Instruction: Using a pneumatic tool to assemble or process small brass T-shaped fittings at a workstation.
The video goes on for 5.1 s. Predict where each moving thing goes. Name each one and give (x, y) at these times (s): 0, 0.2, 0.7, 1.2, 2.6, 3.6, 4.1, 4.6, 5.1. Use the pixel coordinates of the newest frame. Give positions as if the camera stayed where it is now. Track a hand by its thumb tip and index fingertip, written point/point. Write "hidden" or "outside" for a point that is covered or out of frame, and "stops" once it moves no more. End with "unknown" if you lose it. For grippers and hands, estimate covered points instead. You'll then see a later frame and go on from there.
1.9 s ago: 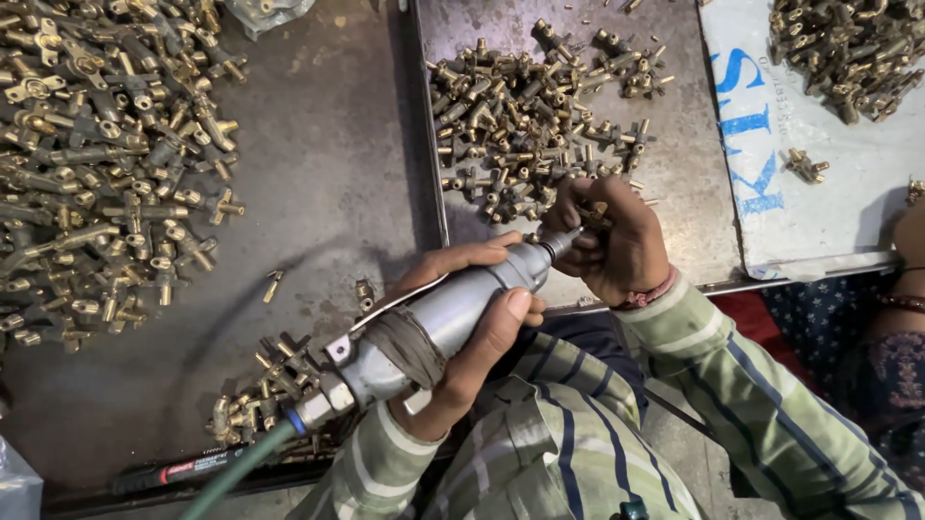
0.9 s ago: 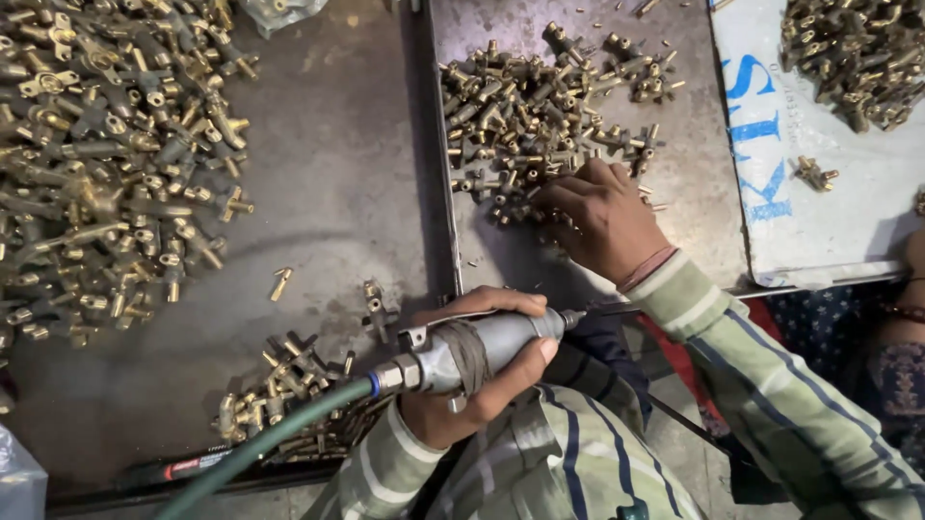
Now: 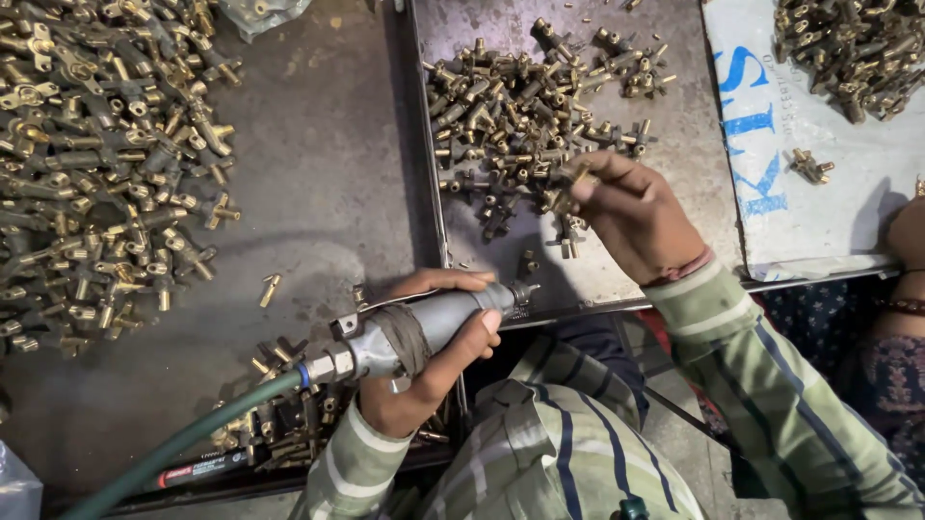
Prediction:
silver pneumatic screwdriver with green hose: (422, 326) (412, 321) (438, 324) (467, 333) (426, 345) (468, 344) (451, 338) (492, 361) (441, 351)
brass T-shaped fitting: (565, 195) (578, 193) (600, 203) (603, 210) hidden hidden hidden hidden hidden
brass T-shaped fitting: hidden hidden hidden hidden (538, 251) (594, 211) (592, 215) hidden hidden
left hand: (488, 323)/(481, 289) (479, 308)/(469, 269) (522, 304)/(502, 253) (543, 324)/(504, 256) (500, 332)/(487, 301) (543, 331)/(510, 270) (528, 328)/(510, 277) (552, 364)/(547, 319) (507, 346)/(499, 309)
right hand: (574, 200)/(563, 173) (602, 170)/(575, 157) (603, 161)/(584, 205) (599, 160)/(589, 215) (546, 246)/(539, 238) (584, 172)/(583, 225) (584, 180)/(584, 224) (540, 169)/(553, 184) (525, 237)/(518, 204)

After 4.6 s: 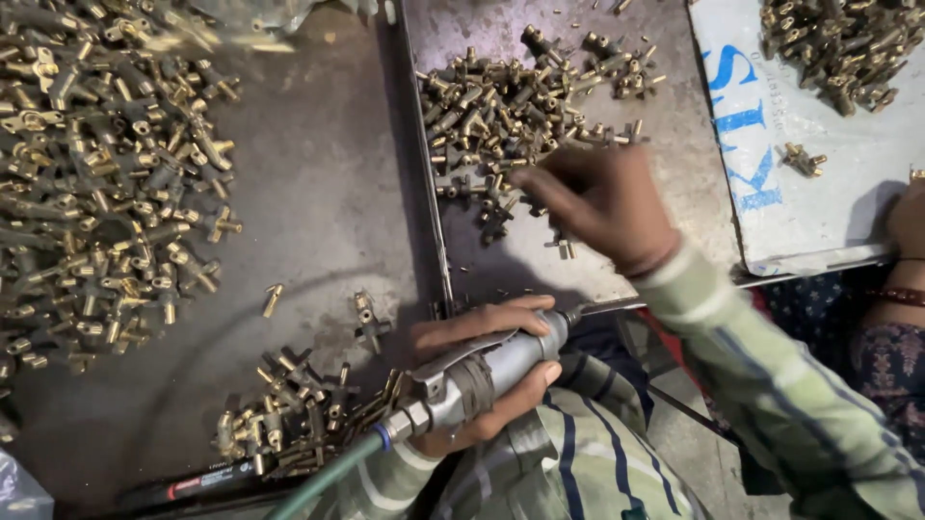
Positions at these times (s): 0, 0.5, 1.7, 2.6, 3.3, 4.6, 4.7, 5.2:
silver pneumatic screwdriver with green hose: (488, 367) (437, 359) (470, 355) (449, 344) (458, 364) (455, 341) (449, 339) (419, 311)
brass T-shaped fitting: hidden (510, 228) (592, 219) (590, 221) hidden hidden hidden hidden
brass T-shaped fitting: hidden hidden hidden hidden (491, 196) (590, 215) (592, 212) (590, 226)
left hand: (548, 369)/(543, 324) (503, 352)/(494, 315) (542, 338)/(519, 284) (527, 339)/(508, 290) (528, 363)/(508, 321) (537, 315)/(512, 268) (529, 312)/(504, 265) (463, 281)/(459, 250)
right hand: (533, 172)/(547, 186) (520, 240)/(513, 207) (575, 185)/(583, 229) (577, 192)/(582, 233) (480, 203)/(507, 194) (590, 169)/(574, 221) (593, 166)/(576, 220) (594, 179)/(576, 220)

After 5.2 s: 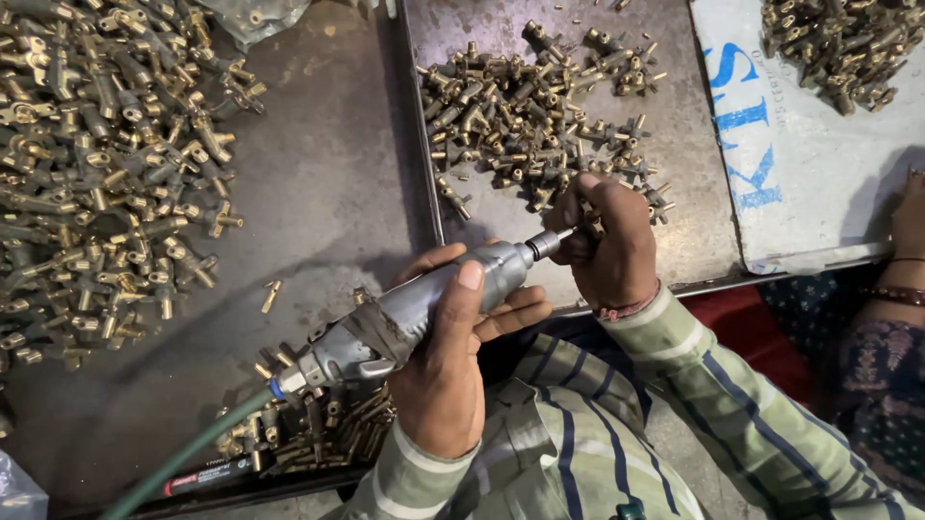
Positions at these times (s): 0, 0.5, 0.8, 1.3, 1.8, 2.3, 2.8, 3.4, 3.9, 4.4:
silver pneumatic screwdriver with green hose: (419, 308) (435, 315) (460, 337) (407, 333) (449, 320) (436, 327) (441, 325) (434, 333) (420, 324) (449, 330)
brass T-shaped fitting: (454, 201) (454, 201) (454, 195) (539, 220) (593, 215) (584, 211) hidden hidden hidden hidden
brass T-shaped fitting: hidden hidden hidden hidden hidden hidden hidden (484, 177) (593, 202) (597, 219)
left hand: (463, 277)/(459, 247) (494, 295)/(488, 265) (525, 323)/(520, 297) (478, 315)/(472, 277) (526, 302)/(507, 252) (508, 304)/(489, 258) (514, 313)/(503, 271) (502, 322)/(494, 284) (500, 302)/(485, 253) (531, 311)/(511, 259)
right hand: (596, 177)/(578, 219) (535, 169)/(538, 185) (473, 229)/(447, 210) (542, 212)/(536, 207) (593, 164)/(572, 219) (578, 170)/(574, 218) (542, 172)/(541, 181) (486, 190)/(470, 136) (601, 159)/(576, 205) (585, 178)/(583, 225)

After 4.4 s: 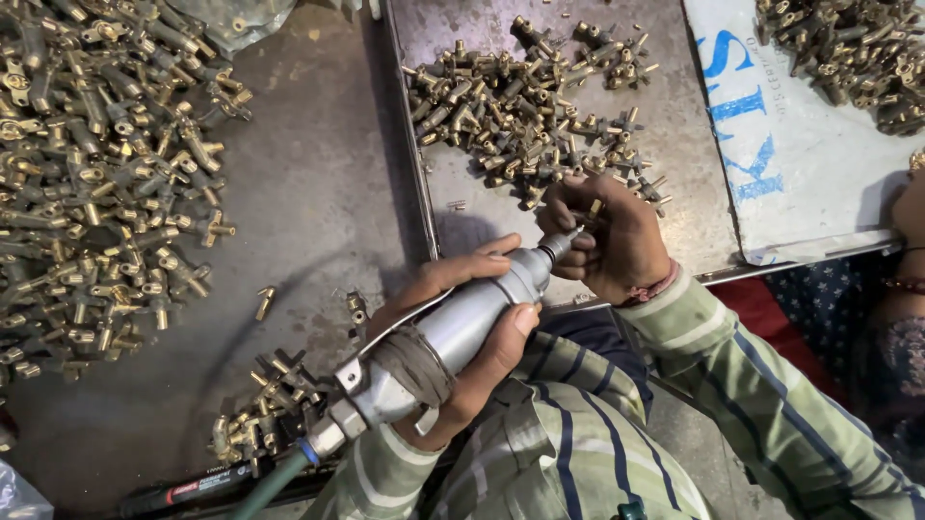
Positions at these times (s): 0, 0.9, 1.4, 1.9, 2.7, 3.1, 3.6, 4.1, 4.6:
silver pneumatic screwdriver with green hose: (441, 332) (451, 343) (432, 348) (402, 323) (435, 332) (424, 320) (465, 333) (434, 330) (407, 323)
brass T-shaped fitting: hidden hidden (509, 204) (559, 207) (591, 217) (588, 222) hidden hidden hidden
left hand: (523, 312)/(501, 259) (518, 328)/(507, 282) (507, 338)/(483, 294) (475, 299)/(459, 259) (515, 308)/(500, 261) (488, 300)/(476, 253) (526, 321)/(520, 286) (502, 321)/(497, 291) (479, 310)/(471, 268)
right hand: (578, 174)/(578, 222) (563, 125)/(550, 131) (523, 192)/(528, 190) (580, 181)/(550, 188) (589, 175)/(576, 223) (585, 182)/(577, 226) (557, 122)/(555, 97) (525, 165)/(527, 129) (583, 184)/(553, 160)

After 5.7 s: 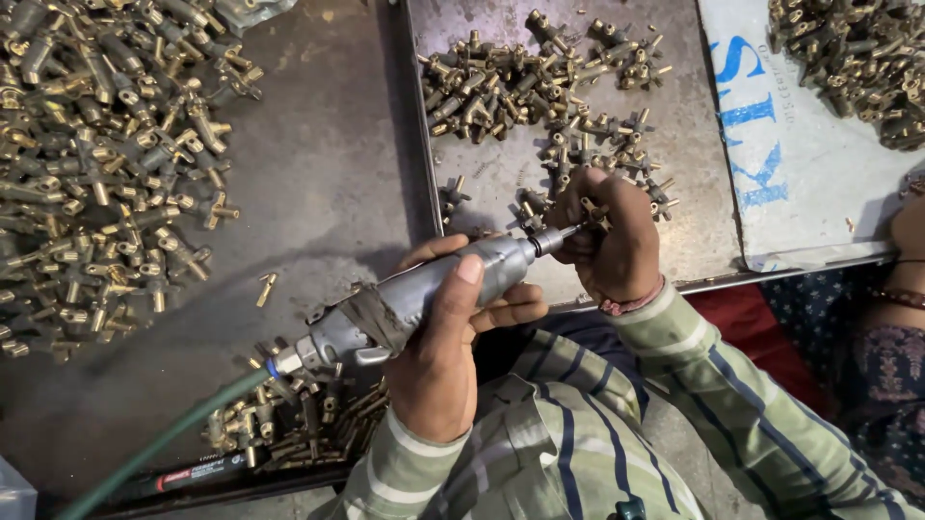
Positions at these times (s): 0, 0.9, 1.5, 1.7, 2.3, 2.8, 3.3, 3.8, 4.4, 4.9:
silver pneumatic screwdriver with green hose: (416, 299) (463, 357) (384, 339) (387, 343) (423, 356) (422, 356) (409, 350) (434, 382) (400, 337) (418, 334)
brass T-shaped fitting: hidden (521, 245) (552, 213) (561, 219) (564, 236) (567, 236) (558, 237) hidden hidden hidden
brass T-shaped fitting: hidden (450, 223) (450, 223) (450, 223) (450, 223) (450, 223) (450, 223) (458, 236) (551, 207) (567, 222)
left hand: (465, 271)/(464, 237) (531, 358)/(532, 320) (456, 317)/(443, 273) (461, 318)/(447, 271) (500, 336)/(478, 279) (497, 348)/(476, 293) (485, 343)/(468, 284) (500, 381)/(490, 329) (472, 314)/(458, 270) (499, 313)/(482, 266)
right hand: (602, 169)/(580, 215) (515, 261)/(512, 230) (588, 200)/(549, 194) (580, 175)/(550, 213) (559, 195)/(553, 243) (552, 199)/(557, 245) (545, 202)/(547, 246) (474, 248)/(456, 219) (570, 180)/(540, 210) (566, 183)/(555, 227)

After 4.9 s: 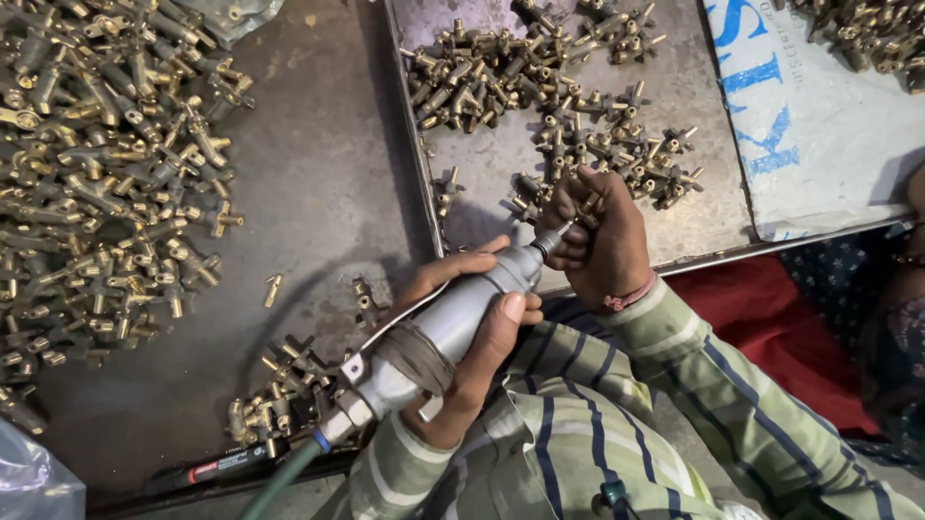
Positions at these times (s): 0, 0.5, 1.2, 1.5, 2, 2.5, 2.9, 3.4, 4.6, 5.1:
silver pneumatic screwdriver with green hose: (438, 331) (415, 299) (413, 298) (409, 298) (414, 299) (427, 317) (370, 313) (429, 324) (425, 336) (435, 354)
brass T-shaped fitting: (448, 188) (448, 188) (448, 188) (448, 188) (448, 188) (457, 198) (529, 181) (584, 196) (580, 198) (577, 204)
left hand: (518, 307)/(499, 260) (461, 273)/(456, 245) (460, 272)/(455, 238) (456, 270)/(454, 240) (455, 276)/(453, 244) (484, 315)/(482, 281) (438, 283)/(422, 246) (511, 295)/(493, 242) (503, 330)/(484, 275) (520, 333)/(475, 278)
right hand: (585, 168)/(575, 215) (596, 168)/(576, 217) (601, 167)/(578, 210) (597, 167)/(577, 211) (553, 163)/(556, 194) (469, 197)/(472, 184) (568, 136)/(546, 146) (584, 150)/(573, 199) (565, 165)/(571, 211) (565, 164)/(563, 210)

